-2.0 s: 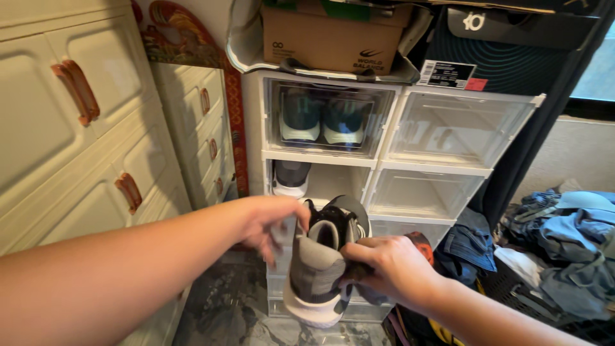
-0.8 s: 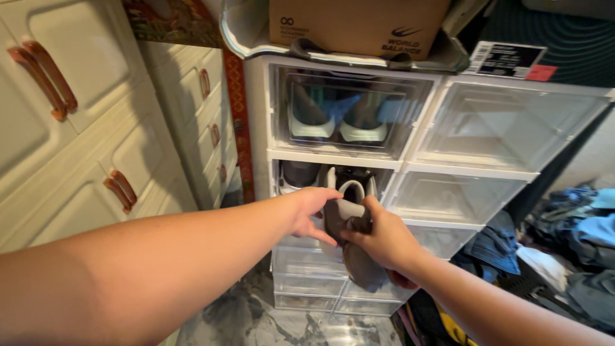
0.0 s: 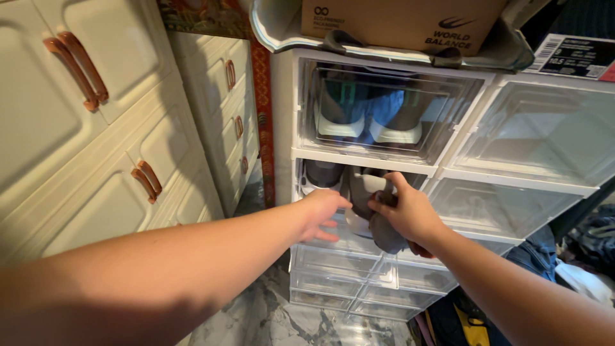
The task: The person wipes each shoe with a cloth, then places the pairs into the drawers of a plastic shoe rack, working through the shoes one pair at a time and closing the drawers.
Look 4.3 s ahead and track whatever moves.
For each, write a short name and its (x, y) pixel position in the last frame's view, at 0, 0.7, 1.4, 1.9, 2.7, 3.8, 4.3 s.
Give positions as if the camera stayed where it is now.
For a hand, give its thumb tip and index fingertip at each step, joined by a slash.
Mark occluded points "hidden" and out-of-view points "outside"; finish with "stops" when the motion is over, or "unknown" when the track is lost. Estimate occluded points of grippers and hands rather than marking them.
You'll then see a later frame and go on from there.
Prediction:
gray sneaker with white sole: (368, 197) (372, 196) (366, 182) stops
gray and orange cloth: (389, 231) (385, 263) (371, 224) (380, 227) (439, 323) (435, 244) (418, 227)
clear plastic drawer door: (341, 255) (341, 255) (341, 255) (341, 255) (340, 247) (355, 189) (353, 183)
left hand: (348, 206)/(341, 198) (335, 210)/(335, 213) (323, 212)/(327, 215) (306, 217)/(306, 218) (300, 248)/(295, 250) (303, 167)/(302, 167) (320, 165)/(315, 161)
right hand: (370, 204)/(387, 180) (379, 210)/(371, 221) (380, 182)/(364, 190) (373, 189)/(364, 199) (409, 278)/(408, 285) (425, 205)/(413, 199) (405, 190)/(396, 196)

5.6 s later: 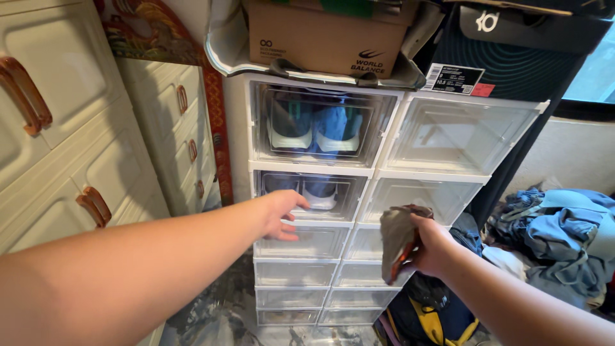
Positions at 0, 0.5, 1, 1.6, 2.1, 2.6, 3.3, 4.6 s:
gray and orange cloth: (400, 240) (390, 229) (408, 203) (462, 170) (410, 138) (485, 142) (468, 148) (538, 183)
clear plastic drawer door: (459, 136) (459, 136) (459, 136) (459, 136) (459, 136) (459, 136) (459, 136) (478, 172)
left hand: (308, 207)/(297, 205) (300, 206)/(302, 212) (298, 187)/(297, 200) (317, 193)/(317, 196) (323, 183)/(324, 188) (334, 184)/(334, 189) (397, 145)/(398, 154) (431, 164)/(437, 173)
right hand: (409, 217)/(396, 225) (402, 216)/(391, 216) (416, 199)/(411, 192) (457, 159)/(487, 154) (395, 170)/(409, 125) (452, 160)/(486, 130) (463, 179)/(452, 138) (542, 172)/(531, 161)

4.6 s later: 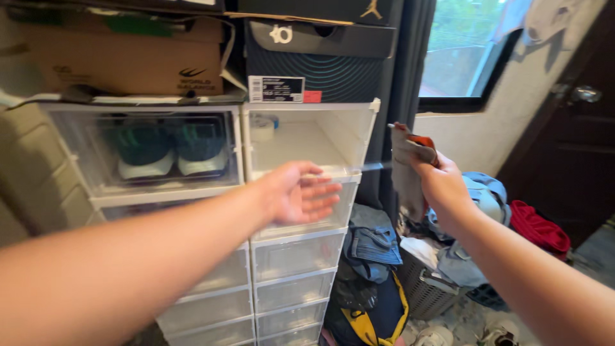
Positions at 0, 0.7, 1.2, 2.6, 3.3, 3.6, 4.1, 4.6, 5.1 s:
gray and orange cloth: (410, 173) (311, 192) (333, 216) (307, 161) (418, 197) (468, 226) (464, 237) (390, 189) (337, 154)
clear plastic drawer door: (322, 173) (315, 209) (311, 223) (308, 202) stops
left hand: (317, 171)/(326, 178) (259, 204)/(283, 226) (259, 211)/(281, 232) (280, 209)/(283, 195) (398, 211)/(403, 178) (455, 238)/(461, 195) (464, 247)/(469, 202) (332, 205)/(337, 184) (291, 215)/(294, 184)
right hand: (410, 163)/(402, 155) (301, 216)/(281, 194) (329, 241)/(303, 218) (305, 161)/(305, 155) (434, 179)/(417, 181) (486, 198)/(462, 198) (477, 213)/(456, 213) (395, 186)/(390, 170) (343, 159)/(333, 145)

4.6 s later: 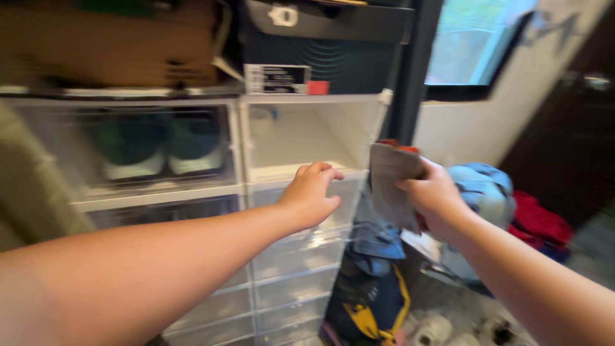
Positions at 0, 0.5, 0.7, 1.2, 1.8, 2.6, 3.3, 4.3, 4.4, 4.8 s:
gray and orange cloth: (396, 185) (338, 147) (340, 129) (300, 151) (311, 152) (346, 167) (406, 222) (464, 224) (469, 229) (457, 238)
left hand: (335, 201)/(340, 179) (291, 213)/(294, 179) (294, 217)/(294, 183) (286, 223)/(290, 191) (285, 224)/(290, 195) (296, 199)/(301, 181) (300, 165)/(300, 164) (403, 204)/(407, 205) (405, 206)/(415, 207) (391, 197)/(395, 173)
right hand: (401, 181)/(396, 164) (345, 152)/(334, 137) (340, 135)/(334, 118) (287, 166)/(280, 161) (306, 168)/(295, 165) (359, 148)/(346, 151) (418, 197)/(406, 201) (484, 200)/(467, 200) (490, 206)/(473, 206) (488, 217)/(465, 220)

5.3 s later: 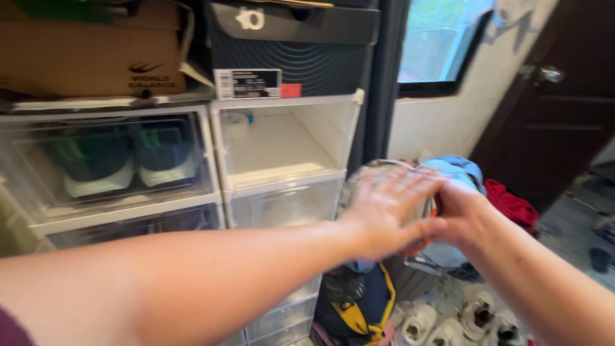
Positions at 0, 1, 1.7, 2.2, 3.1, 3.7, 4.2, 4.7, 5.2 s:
gray and orange cloth: (394, 197) (349, 178) (340, 188) (295, 191) (308, 171) (310, 141) (333, 122) (326, 115) (312, 105)
clear plastic drawer door: (288, 210) (295, 211) (298, 214) (299, 216) (305, 219) stops
left hand: (435, 228)/(434, 180) (259, 193)/(243, 198) (248, 198)/(255, 207) (249, 197)/(260, 209) (298, 151)/(310, 155) (314, 127)/(315, 133) (327, 101)/(330, 101) (334, 111)/(333, 106) (317, 98)/(319, 99)
right hand: (424, 175)/(403, 178) (352, 181)/(343, 172) (317, 203)/(306, 175) (294, 217)/(268, 190) (366, 171)/(357, 159) (375, 159)/(377, 137) (353, 140)/(349, 124) (346, 144)/(342, 128) (347, 144)/(343, 128)

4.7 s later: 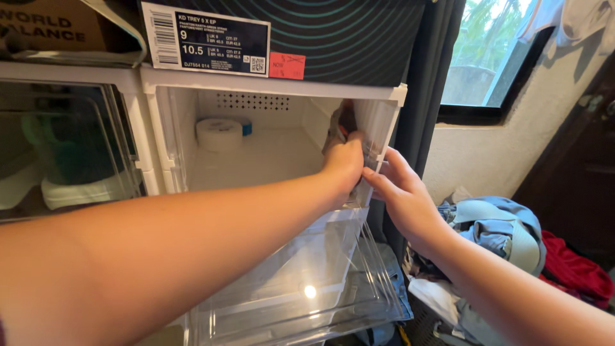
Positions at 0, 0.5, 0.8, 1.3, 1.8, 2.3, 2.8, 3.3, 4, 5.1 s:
gray and orange cloth: (344, 135) (329, 122) (341, 123) (332, 124) (301, 151) (267, 139) (216, 119) (216, 115) (217, 114) (237, 180)
left hand: (355, 130)/(354, 124) (334, 114)/(337, 116) (351, 123)/(345, 98) (340, 113)/(335, 96) (287, 122)/(283, 121) (265, 117)/(278, 136) (258, 206)/(251, 145) (232, 232)/(242, 179) (225, 233)/(243, 190) (192, 238)/(236, 195)
right hand: (368, 171)/(363, 150) (369, 171)/(365, 151) (371, 173)/(367, 151) (372, 172)/(364, 154) (376, 178)/(374, 163) (275, 165)/(265, 153) (206, 162)/(208, 151) (206, 127)/(200, 119) (206, 124)/(198, 114) (249, 197)/(225, 185)

